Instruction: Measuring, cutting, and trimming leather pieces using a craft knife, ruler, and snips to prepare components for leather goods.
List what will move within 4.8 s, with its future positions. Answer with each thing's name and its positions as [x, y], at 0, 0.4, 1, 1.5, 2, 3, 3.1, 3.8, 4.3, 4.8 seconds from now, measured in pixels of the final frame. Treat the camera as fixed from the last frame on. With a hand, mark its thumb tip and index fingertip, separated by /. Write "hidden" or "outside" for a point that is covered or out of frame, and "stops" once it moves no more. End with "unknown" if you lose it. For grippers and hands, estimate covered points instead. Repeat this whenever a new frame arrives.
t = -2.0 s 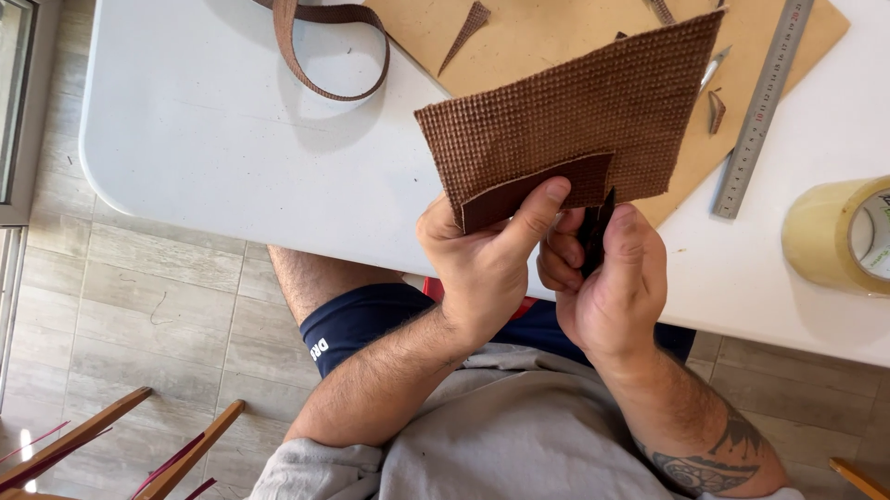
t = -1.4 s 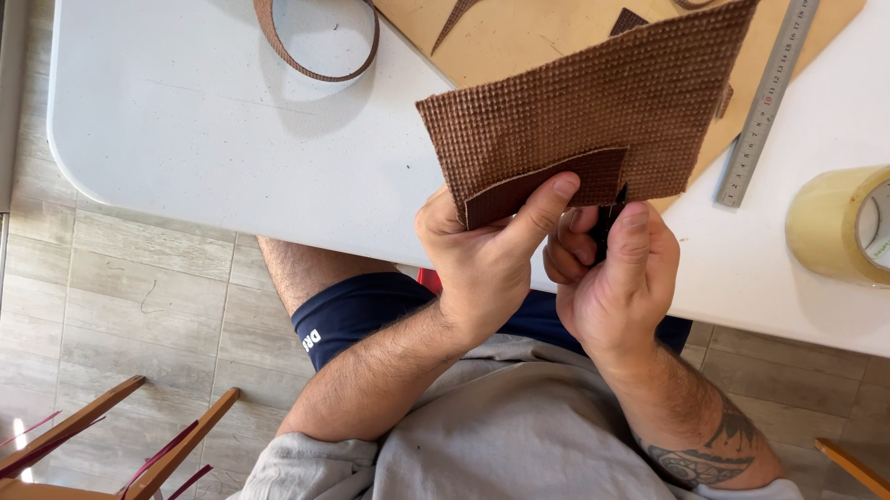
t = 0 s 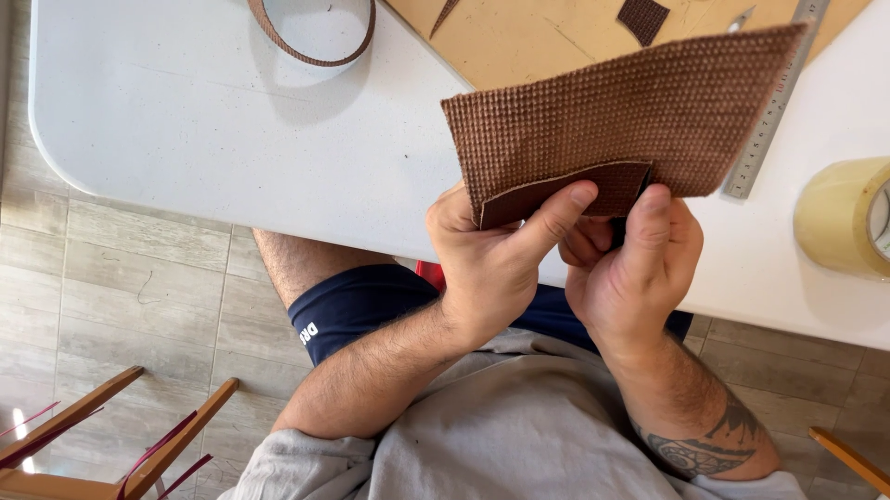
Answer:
black thread snips: [629, 215] [631, 217] [632, 221] [654, 257] [631, 249] [680, 226] [680, 224] [638, 241] [618, 248] [617, 251]
dark brown leather rectangle template: [563, 193] [566, 193] [565, 190] [569, 137] [573, 159] [573, 158] [572, 156] [544, 143] [556, 152] [565, 177]
large woven-texture brown leather sheet: [626, 114] [630, 115] [626, 112] [655, 97] [646, 113] [628, 114] [627, 111] [599, 112] [620, 105] [637, 127]
left hand: [584, 189]/[551, 219] [584, 189]/[563, 203] [584, 181]/[570, 191] [598, 162]/[556, 157] [590, 175]/[564, 186] [594, 176]/[559, 186] [595, 176]/[566, 180] [565, 158]/[557, 150] [579, 163]/[561, 167] [582, 185]/[541, 205]
right hand: [660, 192]/[619, 232] [669, 184]/[618, 236] [678, 201]/[607, 239] [692, 239]/[610, 246] [656, 227]/[598, 253] [622, 193]/[631, 200] [621, 194]/[630, 198] [663, 215]/[598, 230] [635, 225]/[580, 242] [631, 229]/[588, 241]

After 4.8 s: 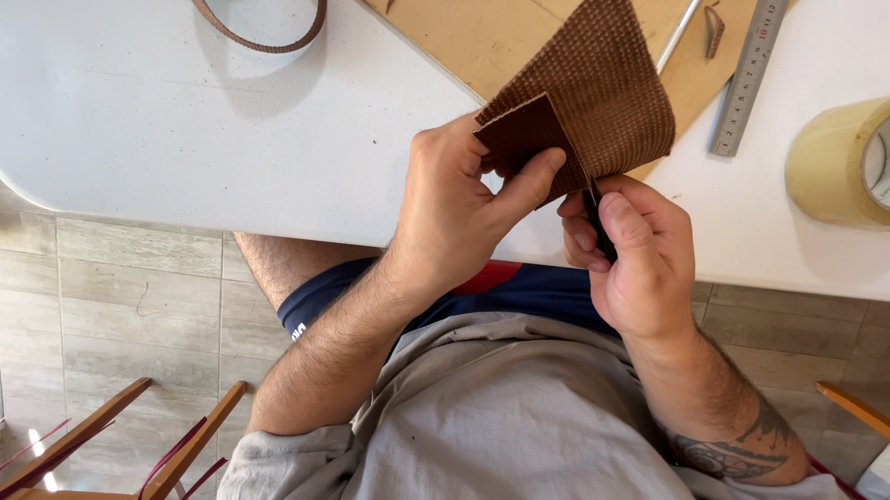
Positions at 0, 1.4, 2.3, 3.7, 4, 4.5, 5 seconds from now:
black thread snips: [598, 222] [600, 206] [591, 196] [578, 188] [578, 186] [579, 187] [585, 180]
dark brown leather rectangle template: [534, 147] [535, 172] [535, 173] [529, 198] [528, 207] stops
large woven-texture brown leather sheet: [605, 86] [601, 104] [594, 102] [584, 129] [574, 128] [591, 136] [594, 133]
left hand: [553, 155]/[512, 180] [557, 175]/[523, 199] [559, 183]/[537, 197] [557, 221]/[518, 160] [558, 228]/[513, 163] [552, 232]/[520, 191] [538, 178]/[514, 207]
right hand: [610, 198]/[569, 214] [611, 201]/[605, 220] [601, 199]/[586, 216] [585, 197]/[585, 217] [584, 201]/[575, 214] [587, 196]/[578, 205] [593, 189]/[574, 194]

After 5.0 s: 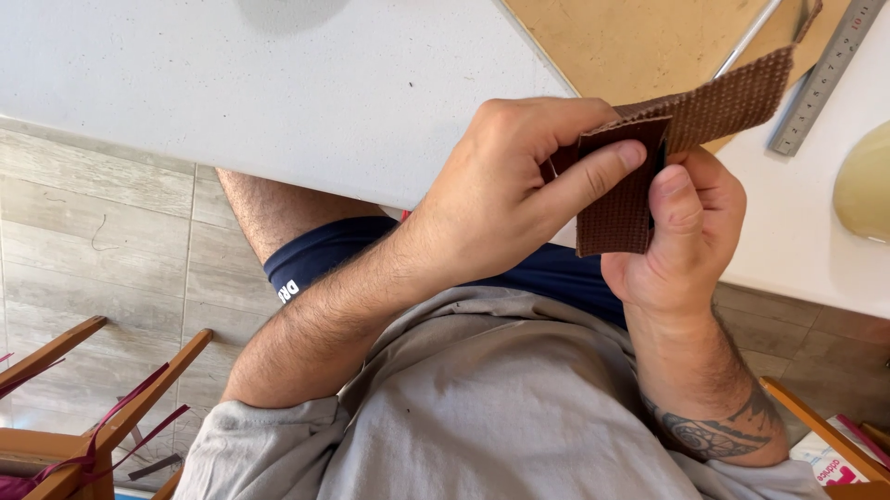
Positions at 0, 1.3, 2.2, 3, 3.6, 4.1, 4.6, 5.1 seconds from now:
black thread snips: [659, 160] [662, 133] [688, 53] [691, 159] [687, 178] [681, 177] [725, 186] [808, 154]
dark brown leather rectangle template: [617, 187] [609, 187] [620, 93] [626, 91] [637, 96] [615, 89] [605, 90] [656, 130]
large woven-texture brown leather sheet: [716, 104] [715, 95] outside [668, 10] stops
woven-texture brown leather rectangle: hidden hidden hidden outside [637, 1] outside [623, 24] hidden
left hand: [635, 151]/[590, 182] [632, 134]/[609, 164] [657, 30]/[610, 73] [661, 47]/[658, 33] [626, 146]/[666, 76] [602, 120]/[645, 66] [597, 101]/[632, 6] [654, 154]/[667, 136]
right hand: [674, 171]/[636, 174] [673, 151]/[632, 179] [720, 40]/[679, 112] [632, 156]/[652, 146] [638, 180]/[638, 156] [633, 169]/[638, 155] [684, 168]/[672, 167] [665, 137]/[756, 153]

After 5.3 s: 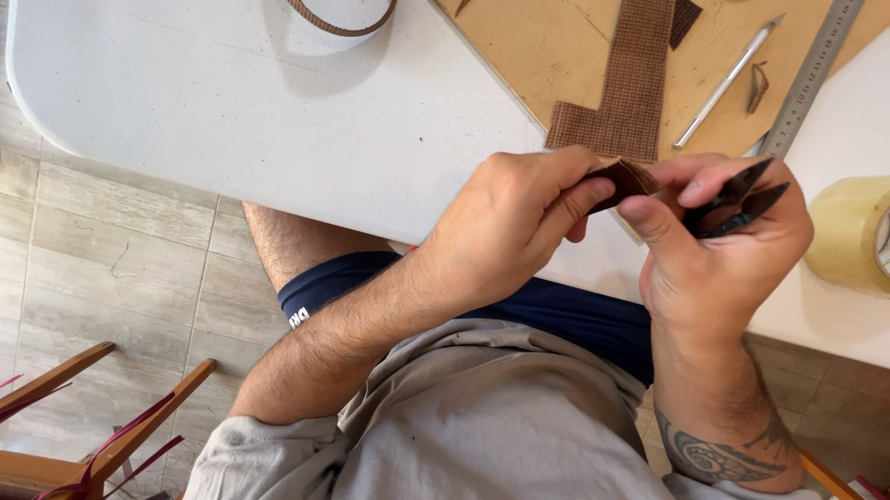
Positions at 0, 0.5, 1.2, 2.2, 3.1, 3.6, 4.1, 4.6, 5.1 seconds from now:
black thread snips: [730, 204] [664, 222] [653, 209] [656, 192] [649, 207] [729, 119] [718, 76] stops
dark brown leather rectangle template: [620, 183] [604, 173] [611, 187] [620, 203] [621, 213] [589, 154] [620, 153] [599, 146] [587, 139]
left hand: [605, 185]/[583, 213] [595, 175]/[575, 217] [606, 190]/[577, 222] [616, 209]/[585, 236] [616, 213]/[589, 241] [589, 142]/[591, 182] [593, 164]/[633, 156] [553, 173]/[585, 136] [547, 180]/[576, 149]
right hand: [635, 194]/[696, 201] [681, 200]/[632, 204] [670, 203]/[641, 201] [667, 204]/[643, 186] [667, 204]/[634, 197] [727, 121]/[710, 120] [654, 120]/[662, 108] [645, 128]/[662, 119] [612, 127]/[645, 111]

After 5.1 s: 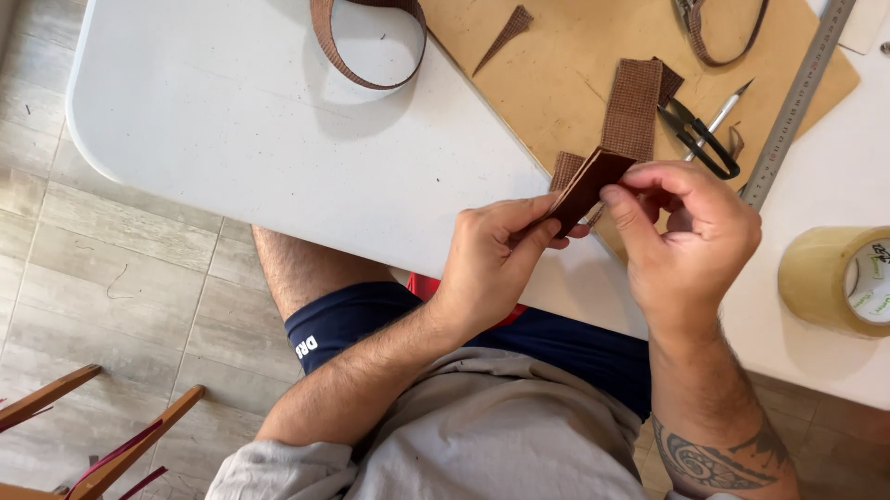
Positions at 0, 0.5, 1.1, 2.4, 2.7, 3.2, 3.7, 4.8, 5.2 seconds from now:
dark brown leather rectangle template: [588, 192] [553, 203] [522, 272] [556, 274] [565, 275] [515, 202] stops
woven-texture brown leather rectangle: [580, 178] [551, 163] [522, 156] [517, 166] [524, 188] [495, 200] [538, 244] [563, 225] [567, 228]
left hand: [552, 224]/[577, 198] [540, 225]/[559, 189] [502, 190]/[530, 168] [466, 177]/[502, 135] [500, 190]/[540, 141] [502, 235]/[504, 240] [505, 211]/[540, 179] [566, 215]/[533, 172] [568, 222]/[568, 202]
right hand: [609, 181]/[637, 169] [600, 185]/[610, 197] [563, 292]/[570, 296] [573, 237]/[572, 232] [592, 249]/[591, 234] [591, 252]/[577, 230] [573, 236]/[579, 218] [696, 148]/[714, 117] [698, 152]/[705, 123]

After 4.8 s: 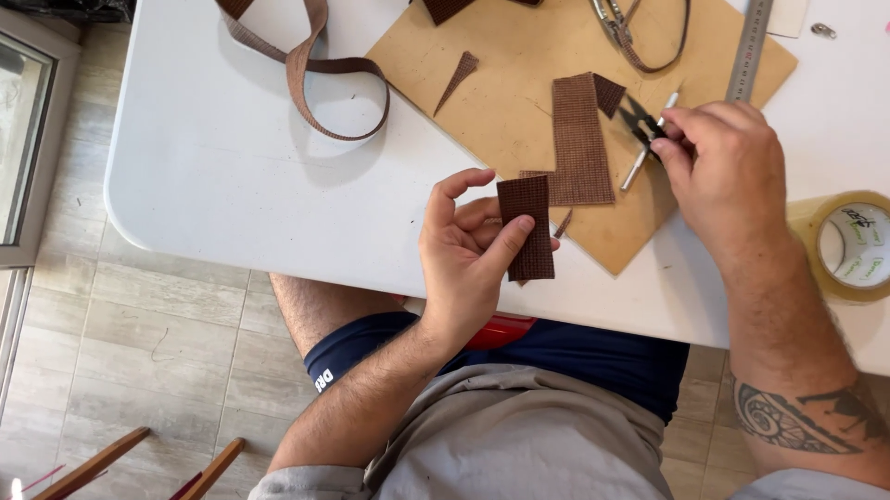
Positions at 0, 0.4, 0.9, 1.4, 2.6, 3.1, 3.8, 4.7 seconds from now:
black thread snips: [645, 129] [645, 147] [685, 154] [584, 254] [583, 259] [581, 258] [579, 254] [637, 177]
woven-texture brown leather rectangle: [526, 228] [528, 229] [531, 236] [571, 274] [557, 283] [557, 282] [560, 288] [513, 248]
left hand: [526, 218]/[493, 185] [528, 224]/[524, 207] [527, 224]/[520, 212] [550, 252]/[527, 240] [556, 251]/[537, 245] [556, 251]/[539, 245] [558, 251]/[555, 243] [502, 219]/[500, 212]
right hand: [655, 143]/[665, 113] [656, 147]/[658, 119] [683, 170]/[666, 149] [608, 255]/[559, 266] [595, 258]/[586, 293] [593, 260]/[596, 304] [592, 255]/[589, 298] [623, 177]/[631, 159]

